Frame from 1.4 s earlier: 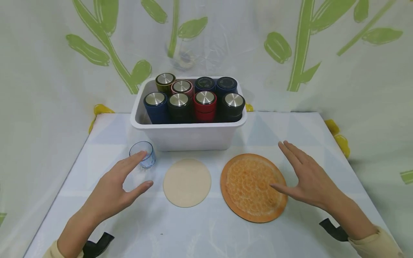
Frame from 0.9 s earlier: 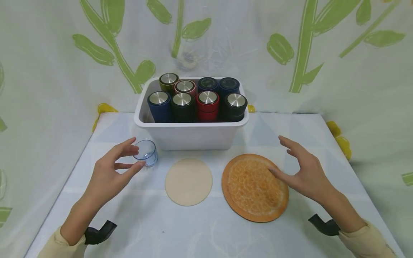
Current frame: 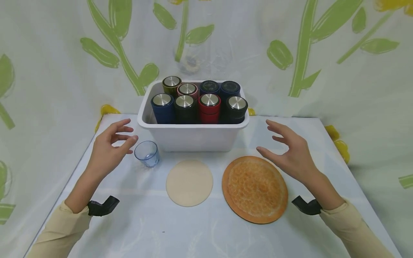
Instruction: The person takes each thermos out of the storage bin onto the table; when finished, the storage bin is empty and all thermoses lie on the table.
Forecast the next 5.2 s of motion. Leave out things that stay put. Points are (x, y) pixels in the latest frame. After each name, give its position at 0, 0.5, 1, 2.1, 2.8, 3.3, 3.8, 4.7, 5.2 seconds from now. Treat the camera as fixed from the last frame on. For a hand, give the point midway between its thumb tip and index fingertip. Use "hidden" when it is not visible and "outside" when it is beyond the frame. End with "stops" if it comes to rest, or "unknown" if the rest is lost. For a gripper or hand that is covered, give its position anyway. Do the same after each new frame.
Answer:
black thermos with silver lid: (235, 113) (235, 113) (235, 113) (235, 113) (235, 113) (234, 112) (235, 113) (235, 109) (237, 103)
left hand: (132, 128) (132, 120) (131, 110) (135, 101) (141, 102) stops
right hand: (263, 137) (256, 125) (250, 114) (239, 106) (233, 107) (229, 106) (231, 106) (231, 96) (235, 86)

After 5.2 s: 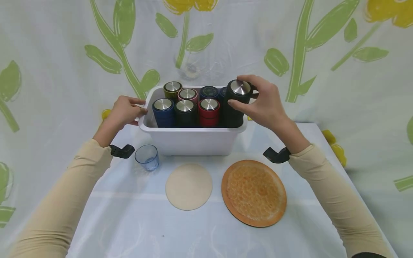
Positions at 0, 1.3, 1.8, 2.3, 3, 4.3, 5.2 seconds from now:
black thermos with silver lid: (236, 107) (247, 85) (261, 75) (269, 72) (269, 82) (255, 103) (254, 106)
right hand: (233, 91) (255, 54) (270, 44) (283, 40) (276, 56) (257, 83) (257, 87)

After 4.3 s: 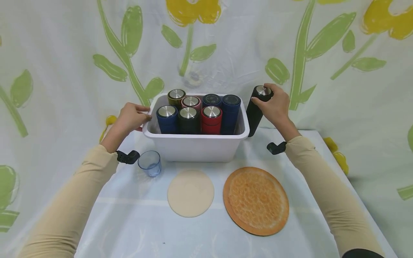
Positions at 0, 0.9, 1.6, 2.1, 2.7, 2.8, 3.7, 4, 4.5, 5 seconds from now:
right hand: (258, 90) (258, 95) (261, 92) (261, 90) (249, 89) (247, 89) (232, 97) (229, 98) (225, 100) (225, 101)

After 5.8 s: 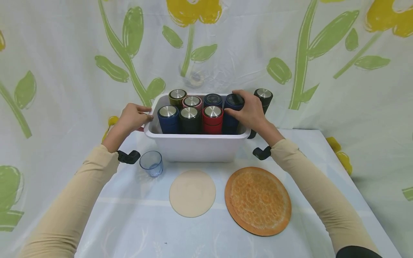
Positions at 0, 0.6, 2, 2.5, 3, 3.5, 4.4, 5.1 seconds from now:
blue thermos with dark lid: (232, 115) (232, 111) (236, 103) (239, 98) (241, 93) (245, 87) (267, 81) (283, 86)
right hand: (228, 100) (228, 94) (234, 83) (236, 76) (239, 70) (243, 64) (271, 57) (290, 62)

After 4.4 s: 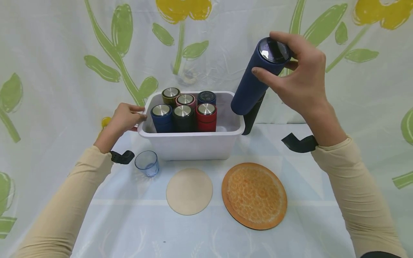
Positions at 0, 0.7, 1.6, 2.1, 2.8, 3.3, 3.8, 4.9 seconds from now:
blue thermos with dark lid: (258, 77) (274, 80) (286, 92) (284, 98) (279, 103) (275, 105) (274, 108) (270, 109)
right hand: (262, 53) (280, 57) (291, 68) (289, 78) (284, 83) (280, 86) (278, 89) (275, 89)

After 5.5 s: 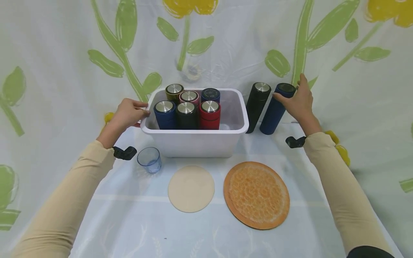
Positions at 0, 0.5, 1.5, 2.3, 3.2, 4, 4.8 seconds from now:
right hand: (287, 81) (289, 79) (282, 84) (259, 93) (237, 103) (222, 108) (209, 109)

